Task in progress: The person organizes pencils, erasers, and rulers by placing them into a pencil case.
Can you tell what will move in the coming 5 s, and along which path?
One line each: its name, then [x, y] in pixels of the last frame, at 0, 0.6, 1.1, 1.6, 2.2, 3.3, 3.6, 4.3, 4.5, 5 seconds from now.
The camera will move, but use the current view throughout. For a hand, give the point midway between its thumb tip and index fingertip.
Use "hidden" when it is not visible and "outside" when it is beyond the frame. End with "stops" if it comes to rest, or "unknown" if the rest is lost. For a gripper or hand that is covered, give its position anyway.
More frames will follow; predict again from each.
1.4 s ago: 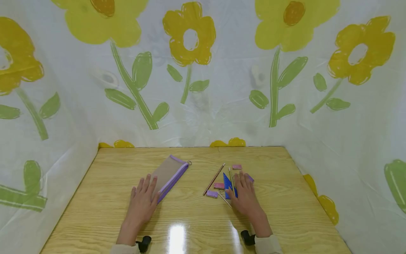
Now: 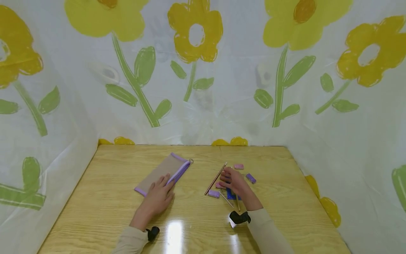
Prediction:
mesh pencil case with purple trim: [164, 176] [172, 175] [173, 174] [173, 173] [173, 173] [168, 170] [169, 170] [166, 170] stops
red pencil: [216, 179] [212, 177] [209, 175] [206, 174] [208, 175] stops
left hand: [172, 187] [171, 180] [167, 175] [165, 174] [166, 174] [160, 171] [159, 171] [157, 171] [156, 172] [154, 173]
right hand: [223, 170] [220, 166] [214, 166] [208, 167] [212, 165] [209, 168] stops

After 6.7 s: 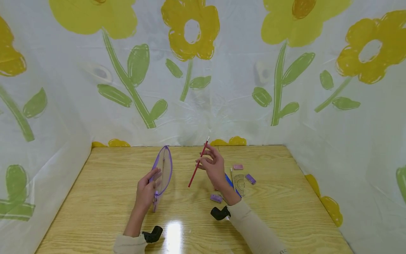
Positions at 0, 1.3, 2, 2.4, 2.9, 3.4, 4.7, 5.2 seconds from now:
red pencil: [199, 162] [180, 160] [172, 167] [169, 169] [166, 174] stops
right hand: [201, 151] [181, 152] [172, 159] [168, 162] [168, 162] [169, 162] [189, 182] [200, 191]

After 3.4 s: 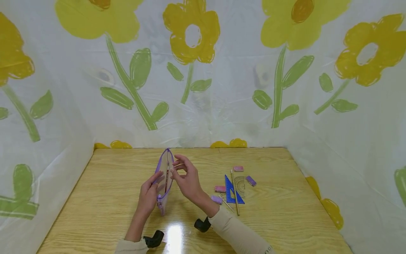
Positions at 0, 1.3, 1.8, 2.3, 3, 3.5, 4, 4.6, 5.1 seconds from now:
right hand: [170, 164] [189, 183] [201, 192] [211, 192] [219, 189] [221, 188] [221, 189] stops

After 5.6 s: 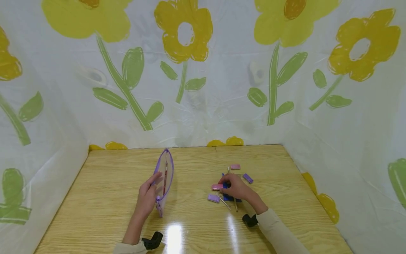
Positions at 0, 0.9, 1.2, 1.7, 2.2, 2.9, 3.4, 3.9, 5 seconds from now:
pink eraser: [217, 186] [214, 181] [213, 182] [208, 181] [202, 180] [187, 177] [180, 176] [176, 173] [172, 167]
right hand: [217, 190] [215, 184] [212, 184] [208, 183] [202, 183] [186, 179] [178, 177] [174, 174] [170, 165]

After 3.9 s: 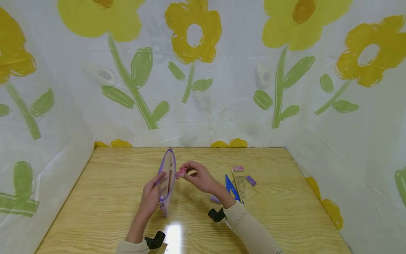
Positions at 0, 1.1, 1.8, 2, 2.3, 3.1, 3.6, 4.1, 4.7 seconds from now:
pink eraser: [181, 173] [176, 166] [170, 188] [170, 187] [171, 188] hidden hidden hidden hidden
right hand: [179, 173] [175, 165] [179, 166] [182, 168] [188, 175] [205, 191] [214, 193] [217, 196] [218, 202]

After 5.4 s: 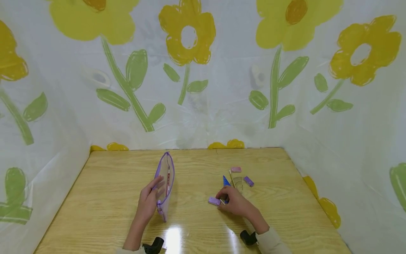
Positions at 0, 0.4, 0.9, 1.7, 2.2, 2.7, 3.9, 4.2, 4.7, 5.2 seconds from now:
light purple eraser: [214, 201] [213, 201] [213, 200] [210, 188] [207, 185] [198, 181] [180, 171] [177, 170] [175, 171] [172, 181]
right hand: [215, 205] [215, 205] [215, 202] [212, 192] [208, 188] [199, 184] [181, 174] [178, 173] [175, 173] [175, 170]

